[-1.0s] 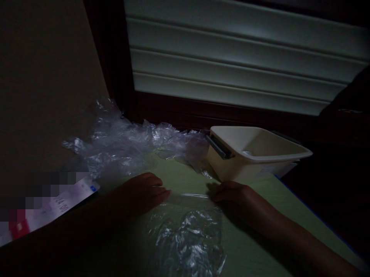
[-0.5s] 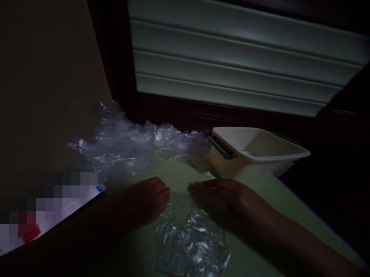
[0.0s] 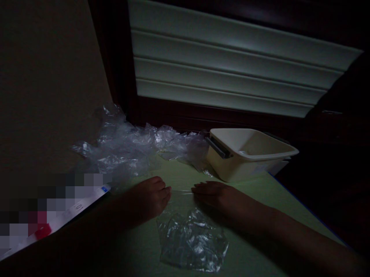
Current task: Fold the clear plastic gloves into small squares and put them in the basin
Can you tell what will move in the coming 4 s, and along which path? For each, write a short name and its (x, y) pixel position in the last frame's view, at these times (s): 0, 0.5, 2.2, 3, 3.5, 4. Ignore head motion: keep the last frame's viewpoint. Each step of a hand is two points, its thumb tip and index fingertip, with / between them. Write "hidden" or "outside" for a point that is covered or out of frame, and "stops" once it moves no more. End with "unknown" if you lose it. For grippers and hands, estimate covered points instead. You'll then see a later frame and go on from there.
clear plastic glove: (191, 229) (190, 227) (192, 210) (189, 215) (187, 215) (184, 218)
left hand: (166, 196)/(168, 198) (168, 195)/(168, 197) (167, 194)/(168, 193) (164, 196)/(166, 205) (163, 198)/(167, 201) unknown
right hand: (205, 203)/(189, 197) (213, 191)/(211, 194) (210, 193)/(213, 191) (214, 194)/(200, 181) (196, 258)/(184, 206) (194, 251)/(182, 197)

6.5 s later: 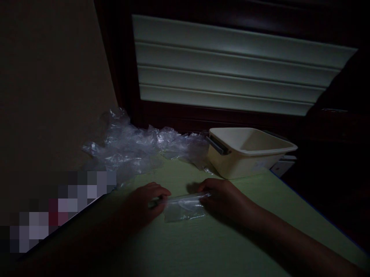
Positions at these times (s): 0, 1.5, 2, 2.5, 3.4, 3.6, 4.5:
clear plastic glove: (185, 207) (191, 202) (184, 205) (180, 198) (178, 204) (178, 203) (179, 193)
right hand: (204, 199)/(197, 198) (170, 272)/(169, 206) (188, 256)/(188, 206) (193, 213)/(186, 205) (189, 216)/(182, 217) (190, 214)/(181, 216) (186, 209)/(187, 219)

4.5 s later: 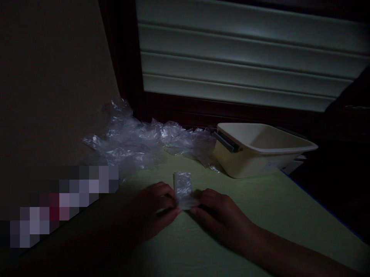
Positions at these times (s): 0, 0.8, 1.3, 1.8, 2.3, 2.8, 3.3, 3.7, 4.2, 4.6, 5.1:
clear plastic glove: (183, 192) (182, 194) (185, 192) (188, 192) (186, 191) (186, 192) (187, 191) (186, 191) (186, 192) (187, 195) (182, 200)
left hand: (177, 207)/(177, 215) (174, 204)/(172, 213) (176, 206)/(183, 203) (177, 209)/(190, 200) (177, 208)/(186, 202) (177, 209)/(185, 198) (176, 209)/(185, 208) (174, 210)/(185, 201) (173, 206)/(181, 203) (172, 201)/(178, 200) (170, 198)/(174, 184)
right hand: (191, 210)/(192, 220) (191, 204)/(187, 186) (193, 203)/(189, 206) (194, 204)/(189, 207) (195, 203)/(192, 210) (197, 206)/(192, 211) (193, 210)/(187, 212) (199, 215)/(187, 204) (195, 203)/(191, 213) (191, 211)/(185, 207) (193, 204)/(189, 199)

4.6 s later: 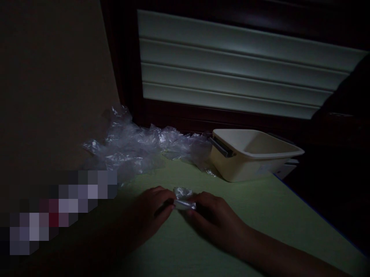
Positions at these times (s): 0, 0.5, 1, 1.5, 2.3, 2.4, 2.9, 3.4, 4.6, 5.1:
clear plastic glove: (184, 199) (180, 204) (178, 207) (182, 203) (182, 215) (183, 208) (183, 208) (262, 130) (253, 157) (247, 157)
left hand: (169, 204)/(176, 204) (168, 202)/(172, 188) (168, 204)/(173, 206) (169, 211)/(183, 203) (165, 202)/(179, 202) (164, 194)/(174, 196) (174, 206)/(169, 216) (213, 157)/(216, 160) unknown
right hand: (188, 214)/(182, 210) (190, 208)/(187, 203) (188, 212)/(178, 207) (189, 206)/(183, 210) (184, 208)/(188, 214) (188, 201)/(189, 207) (191, 202)/(191, 210) (275, 134)/(272, 130) (259, 161)/(253, 156) (258, 163)/(253, 162)

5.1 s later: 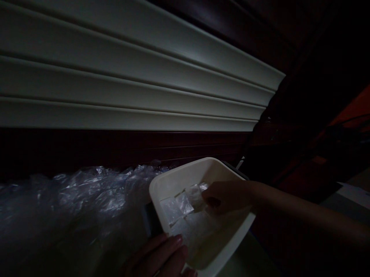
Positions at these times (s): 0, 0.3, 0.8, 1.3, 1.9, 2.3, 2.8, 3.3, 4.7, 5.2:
clear plastic glove: hidden hidden hidden hidden hidden (43, 233) outside outside outside hidden
right hand: (218, 211)/(213, 212) (217, 216)/(212, 220) (199, 197)/(198, 201) outside/(23, 265) unknown

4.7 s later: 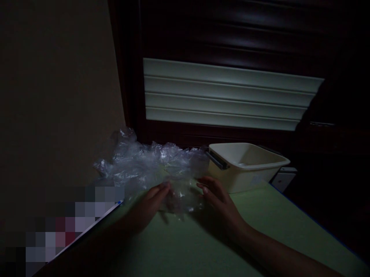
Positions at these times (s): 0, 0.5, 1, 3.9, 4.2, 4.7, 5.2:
clear plastic glove: (182, 192) (187, 211) (193, 224) (186, 230) (187, 230) (198, 232) (191, 227)
left hand: (170, 183)/(173, 195) (182, 198)/(177, 206) (172, 181)/(178, 197) (174, 195)/(166, 184) (174, 206)/(179, 192) (181, 225)/(181, 199) (180, 219)/(175, 195)
right hand: (204, 188)/(202, 181) (200, 192)/(200, 202) (203, 186)/(205, 193) (197, 225)/(189, 196) (197, 247)/(188, 209) (220, 251)/(201, 207) (207, 242)/(196, 208)

